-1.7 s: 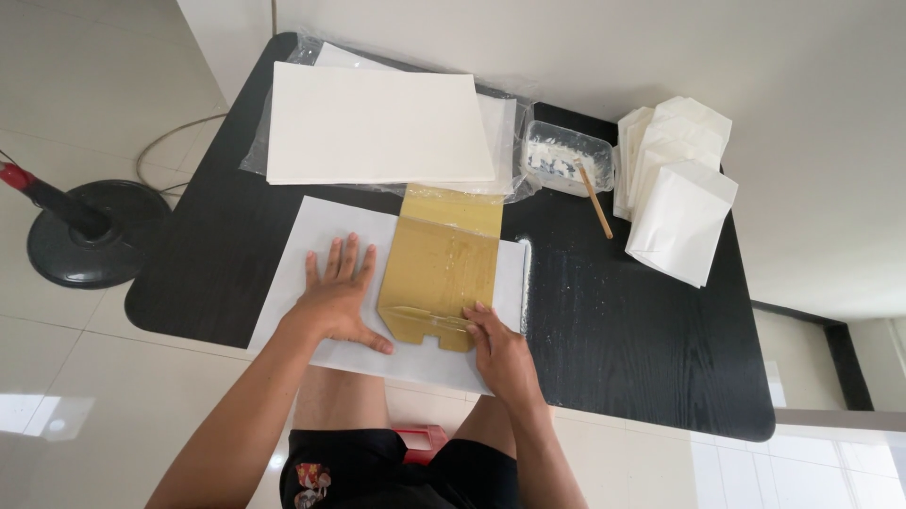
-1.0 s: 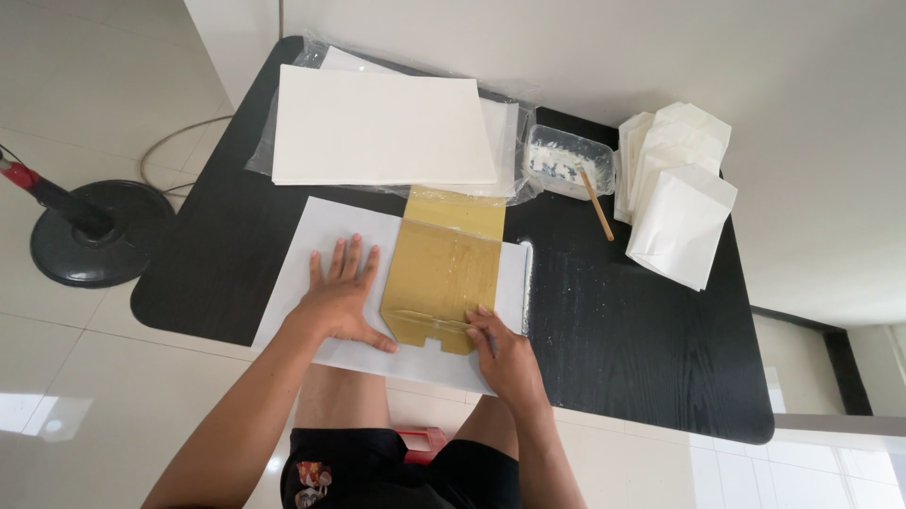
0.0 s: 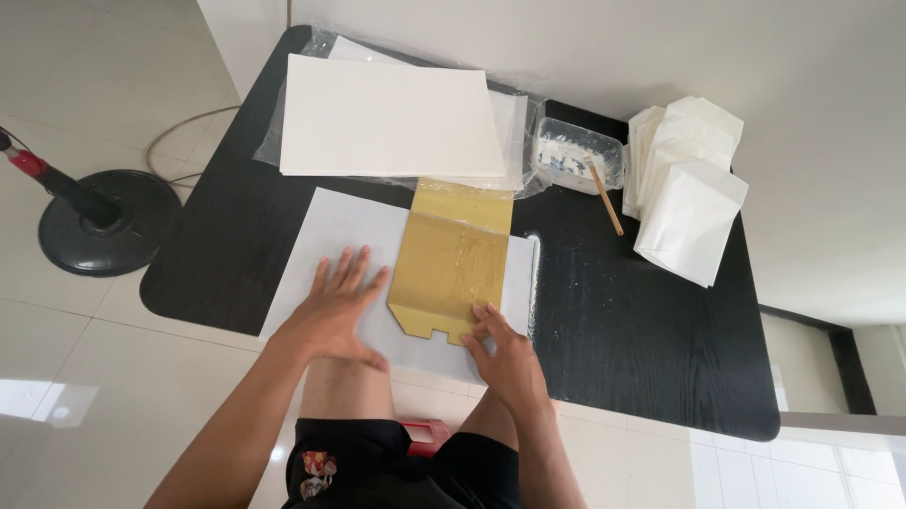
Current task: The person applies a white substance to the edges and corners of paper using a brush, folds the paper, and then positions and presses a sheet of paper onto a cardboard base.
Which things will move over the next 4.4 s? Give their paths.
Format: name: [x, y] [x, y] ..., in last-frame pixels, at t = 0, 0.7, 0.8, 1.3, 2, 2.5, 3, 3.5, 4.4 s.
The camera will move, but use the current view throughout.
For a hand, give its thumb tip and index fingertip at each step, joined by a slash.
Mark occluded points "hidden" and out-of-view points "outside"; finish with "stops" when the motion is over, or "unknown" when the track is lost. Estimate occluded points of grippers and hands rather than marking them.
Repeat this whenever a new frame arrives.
white paper sheet: [385, 286] [391, 289] [393, 289] [393, 287] [390, 286] [462, 302] [457, 307] [459, 309] [447, 308]
left hand: [392, 373]/[389, 273] [322, 257]/[305, 245] [348, 259]/[319, 239] [335, 265]/[323, 273] [386, 255]/[361, 297] [464, 273]/[457, 266] [450, 289]/[431, 248] [453, 296]/[436, 248] [408, 438]/[424, 399]
right hand: [464, 341]/[473, 333] [456, 352]/[477, 336] [457, 352]/[478, 336] [458, 350]/[476, 328] [461, 350]/[479, 325] [466, 356]/[481, 321] [489, 349]/[496, 303] [473, 287]/[475, 266] [441, 271]/[463, 235]

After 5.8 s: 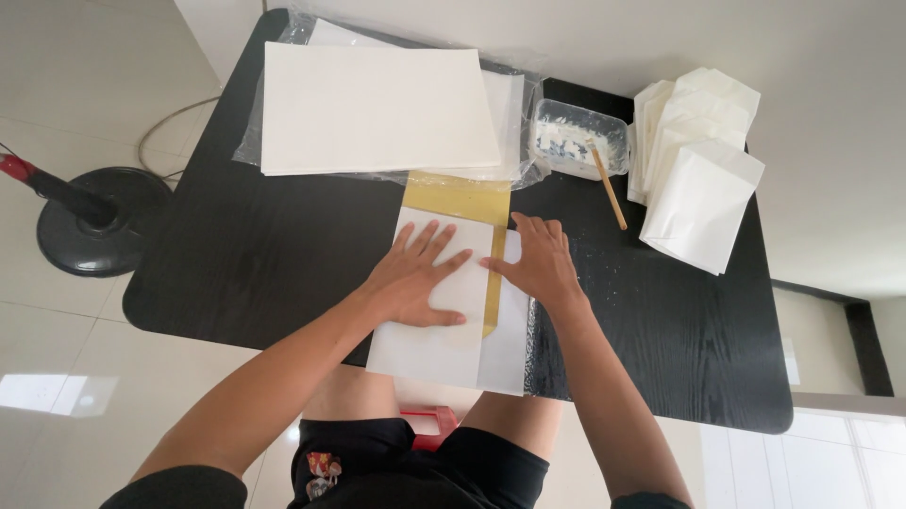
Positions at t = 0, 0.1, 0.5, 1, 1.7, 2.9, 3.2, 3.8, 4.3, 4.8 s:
left hand: [468, 322]/[470, 254] [468, 324]/[470, 256] [488, 304]/[490, 239] [482, 311]/[486, 244] [477, 317]/[488, 246] [492, 305]/[494, 243] [487, 304]/[493, 243] [477, 280]/[479, 244] [434, 316]/[440, 271] [453, 310]/[466, 270]
right hand: [484, 262]/[515, 217] [482, 265]/[512, 218] [482, 265]/[512, 218] [484, 260]/[512, 221] [509, 259]/[532, 225] [487, 273]/[501, 241] [488, 284]/[498, 253] [486, 364]/[500, 319] [496, 326]/[488, 299] [475, 350]/[489, 300]

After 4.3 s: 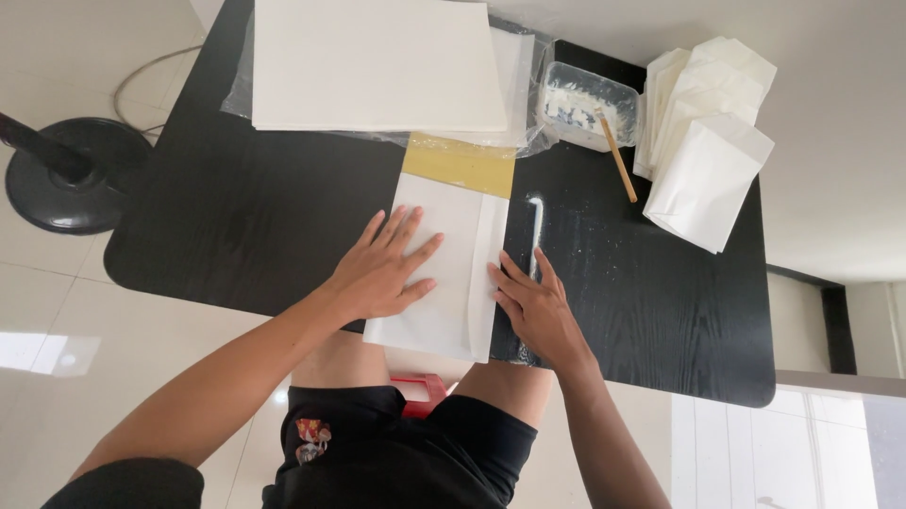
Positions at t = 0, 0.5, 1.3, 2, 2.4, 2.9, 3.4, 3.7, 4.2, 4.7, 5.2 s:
wooden-handled glue brush: [617, 157] [617, 157] [617, 157] [617, 157] [617, 157] [617, 157] [617, 157] [616, 149] [675, 108] [699, 127] [687, 122]
left hand: [435, 283]/[441, 237] [454, 277]/[468, 237] [472, 262]/[492, 245] [475, 259]/[492, 236] [475, 261]/[493, 239] [474, 270]/[502, 248] [486, 289]/[503, 264] [499, 312]/[514, 256] [509, 311]/[526, 250] [508, 330]/[536, 247] [510, 323]/[527, 261]
right hand: [497, 295]/[488, 267] [475, 317]/[490, 268] [476, 362]/[492, 300] [499, 241]/[507, 209] [480, 370]/[505, 282] [461, 376]/[537, 288] [574, 260]/[619, 229] [604, 169]/[630, 147] [661, 106]/[655, 114] [706, 117]/[692, 130] [680, 120]/[671, 117]

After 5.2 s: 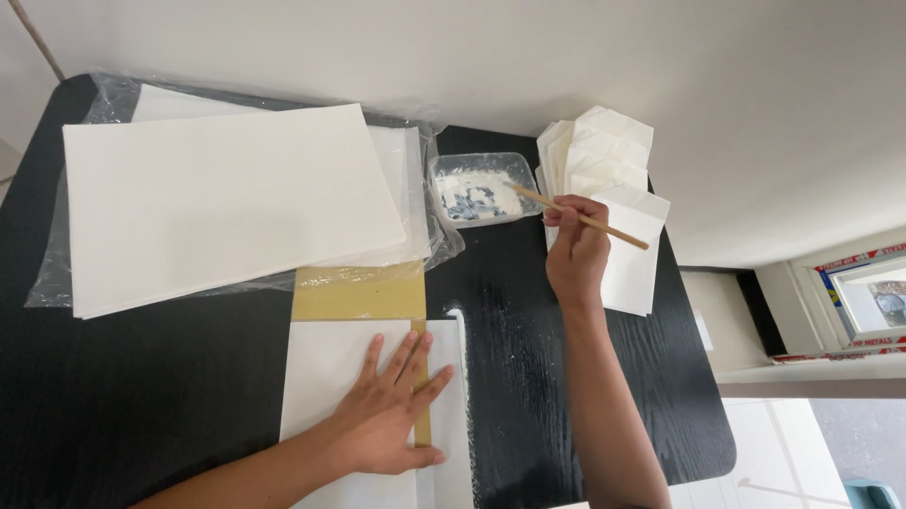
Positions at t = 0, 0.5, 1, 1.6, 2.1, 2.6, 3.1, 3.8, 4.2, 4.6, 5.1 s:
white paper sheet: [375, 414] [373, 413] [374, 411] [373, 411] [376, 416] [390, 424] [397, 426] stops
wooden-handled glue brush: [578, 216] [552, 195] [573, 175] [588, 197] [605, 209] [618, 346] [572, 408] [566, 398] [563, 383] [569, 370] [573, 364]
left hand: [449, 457]/[455, 369] [450, 464]/[457, 375] [449, 464]/[457, 377] [452, 466]/[458, 379] [451, 464]/[457, 376] [458, 455]/[458, 367] [463, 457]/[466, 363] [464, 457]/[466, 364] [466, 455]/[459, 355] stops
right hand: [571, 208]/[563, 202] [547, 188]/[540, 189] [570, 163]/[564, 172] [602, 182]/[587, 187] [625, 197]/[605, 202] [619, 332]/[602, 324] [565, 389]/[548, 377] [553, 378]/[541, 374] [548, 361]/[537, 363] [553, 349]/[541, 350] [554, 340]/[540, 345]

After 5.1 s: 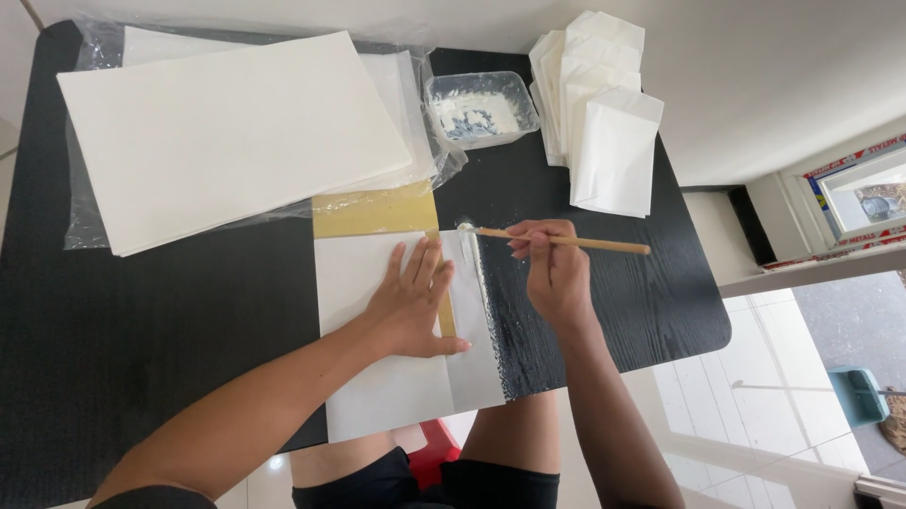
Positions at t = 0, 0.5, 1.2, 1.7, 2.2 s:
wooden-handled glue brush: [556, 239] [591, 253] [563, 259] [567, 269] [592, 289]
right hand: [539, 228]/[527, 237] [559, 246]/[554, 233] [529, 259]/[524, 266] [529, 263]/[524, 268] [566, 279]/[546, 278]

